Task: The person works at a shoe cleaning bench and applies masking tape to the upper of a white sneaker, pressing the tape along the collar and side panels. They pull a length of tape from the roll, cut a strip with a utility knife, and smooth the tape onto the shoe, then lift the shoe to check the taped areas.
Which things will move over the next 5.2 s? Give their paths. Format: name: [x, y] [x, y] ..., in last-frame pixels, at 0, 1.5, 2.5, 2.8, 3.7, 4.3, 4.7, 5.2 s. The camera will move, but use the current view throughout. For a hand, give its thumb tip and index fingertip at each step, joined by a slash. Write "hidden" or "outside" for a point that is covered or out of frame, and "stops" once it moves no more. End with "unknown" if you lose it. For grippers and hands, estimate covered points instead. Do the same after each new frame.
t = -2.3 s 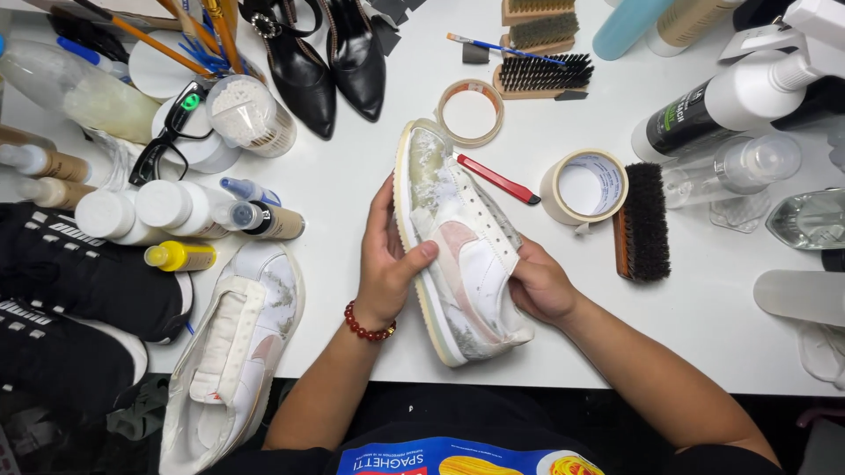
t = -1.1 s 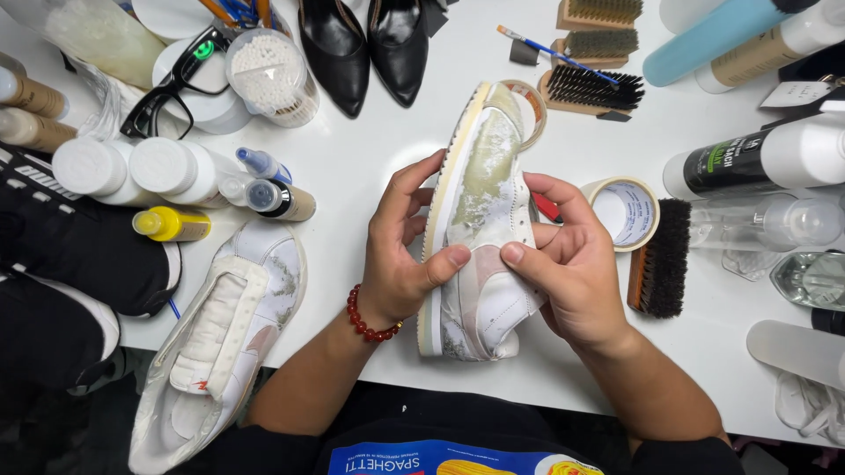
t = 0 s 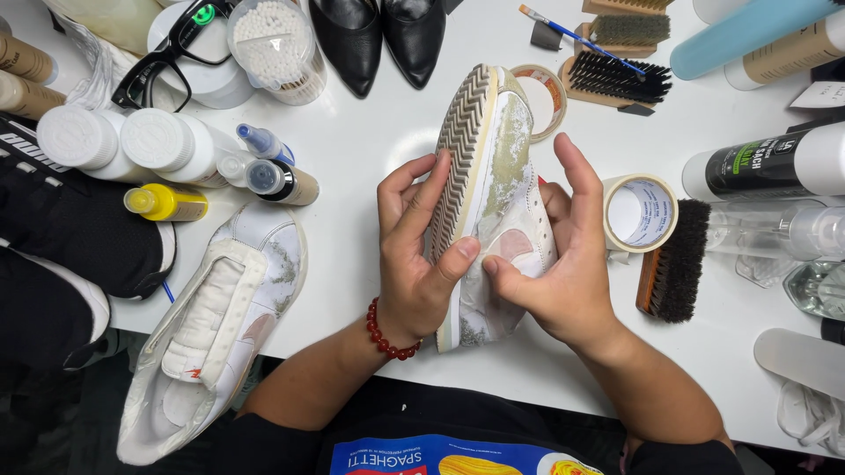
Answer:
white sneaker with pink swoosh and masking tape: [491, 211] [466, 197] [434, 196] [440, 199] [468, 195] [473, 192] [474, 181] [492, 199]
left hand: [469, 242]/[443, 162] [464, 261]/[419, 179] [395, 200]/[359, 138] [404, 201]/[367, 140] [422, 205]/[393, 143] [462, 238]/[399, 148] [477, 263]/[402, 163] [494, 296]/[429, 179]
right hand: [493, 262]/[562, 140] [475, 278]/[555, 182] [497, 282]/[524, 197] [498, 275]/[507, 200] [513, 278]/[545, 178] [505, 284]/[562, 171] [509, 266]/[576, 172] [527, 247]/[569, 156]

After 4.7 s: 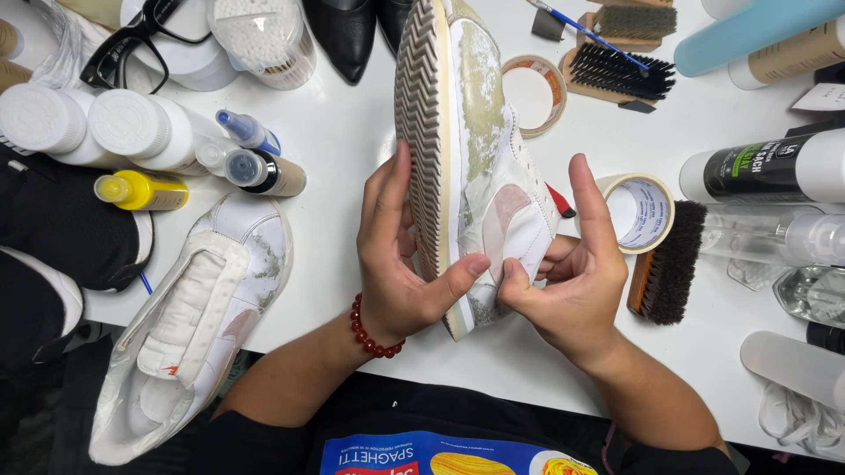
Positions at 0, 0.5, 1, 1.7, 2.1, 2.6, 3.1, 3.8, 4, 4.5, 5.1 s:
white sneaker with pink swoosh and masking tape: [475, 172] [494, 191] [370, 156] [420, 162] [405, 154] [408, 154] [459, 210] [471, 192] [461, 186] [413, 174] [509, 250]
red utility knife: [557, 199] [557, 199] [557, 199] [569, 153] [605, 229] [556, 206] [652, 267] [605, 314] [579, 305] [588, 269] [752, 314]
left hand: [477, 260]/[399, 152] [494, 294]/[427, 170] [351, 213]/[338, 123] [380, 220]/[342, 104] [370, 188]/[338, 92] [372, 162]/[343, 82] [430, 191]/[426, 123] [460, 234]/[410, 121] [456, 230]/[404, 118] [380, 176]/[353, 101] [414, 213]/[272, 127]
right hand: [511, 261]/[583, 162] [530, 242]/[576, 144] [652, 162]/[651, 148] [570, 164]/[568, 122] [602, 252]/[621, 191] [559, 214]/[559, 166] [612, 275]/[617, 254] [542, 258]/[562, 244] [523, 254]/[545, 244] [542, 227]/[542, 216] [619, 287]/[651, 262]

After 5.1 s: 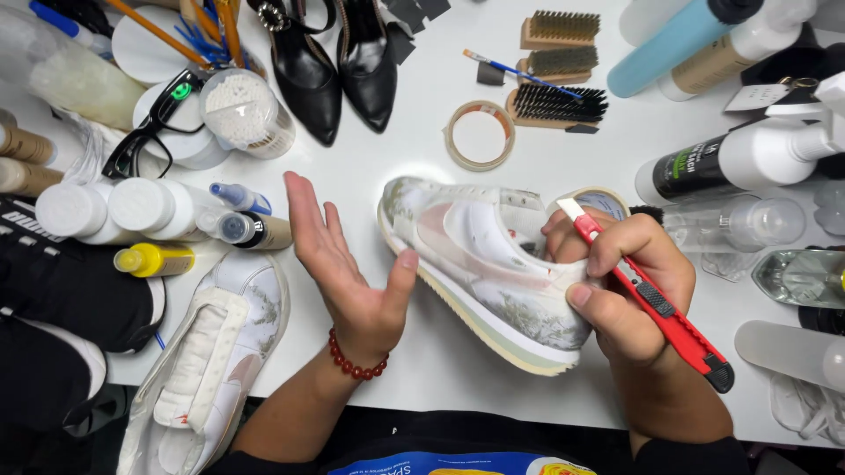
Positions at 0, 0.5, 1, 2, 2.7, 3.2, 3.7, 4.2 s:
white sneaker with pink swoosh and masking tape: [482, 270] [536, 304] [507, 291] [517, 299] [479, 272] [466, 264] stops
red utility knife: [647, 294] [668, 259] [636, 303] [646, 348] [611, 341] [627, 413] [618, 408] [612, 406]
left hand: [399, 248]/[280, 193] [540, 371]/[507, 335] [506, 334]/[509, 291] [510, 355]/[531, 325] [500, 350]/[514, 330] [471, 344]/[486, 314] [481, 355]/[498, 310] [484, 357]/[497, 307]
right hand: [578, 292]/[600, 267] [605, 271]/[611, 219] [543, 322]/[595, 260] [546, 358]/[622, 302] [530, 336]/[585, 302] [556, 370]/[579, 350] [547, 364]/[566, 357] [543, 369]/[560, 357]

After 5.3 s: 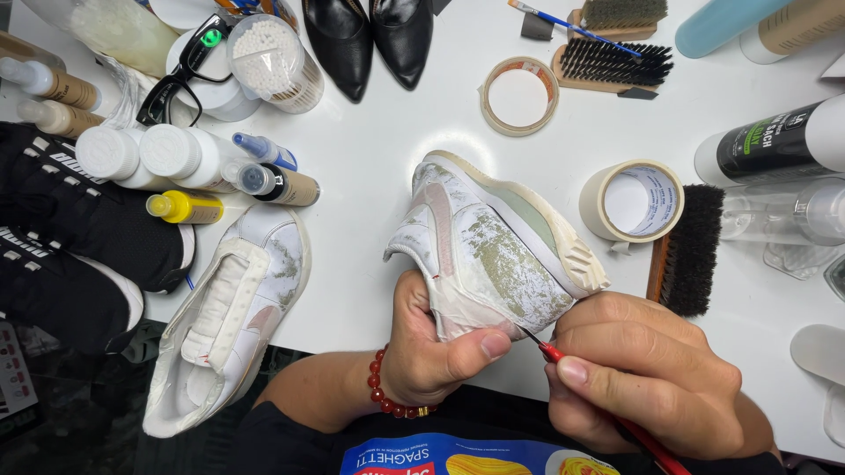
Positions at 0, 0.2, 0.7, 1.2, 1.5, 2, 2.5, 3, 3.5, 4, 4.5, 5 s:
white sneaker with pink swoosh and masking tape: [488, 244] [489, 245] [493, 250] [497, 257] [499, 261] [502, 264] [505, 267] stops
red utility knife: [610, 409] [610, 409] [612, 409] [614, 413] [614, 415] [617, 415] [620, 418] [616, 422] [620, 425] [626, 428] [627, 419] [618, 418]
left hand: [494, 339]/[513, 277] [493, 339]/[513, 280] [495, 340]/[512, 269] [495, 343]/[512, 267] [492, 345]/[516, 263] [494, 343]/[515, 268] [497, 344]/[523, 264] [502, 347]/[521, 267] [501, 345]/[521, 266] [503, 341]/[519, 268] [514, 348]/[530, 314] [516, 346]/[529, 311]
right hand: [538, 379]/[565, 356] [537, 385]/[569, 362] [536, 379]/[574, 359] [538, 401]/[579, 365] [540, 408]/[578, 367] [539, 401]/[583, 369] [557, 377]/[599, 369] [550, 384]/[589, 371] [546, 398]/[589, 377] [552, 397]/[591, 379] [565, 377]/[610, 368] [561, 369]/[599, 368]

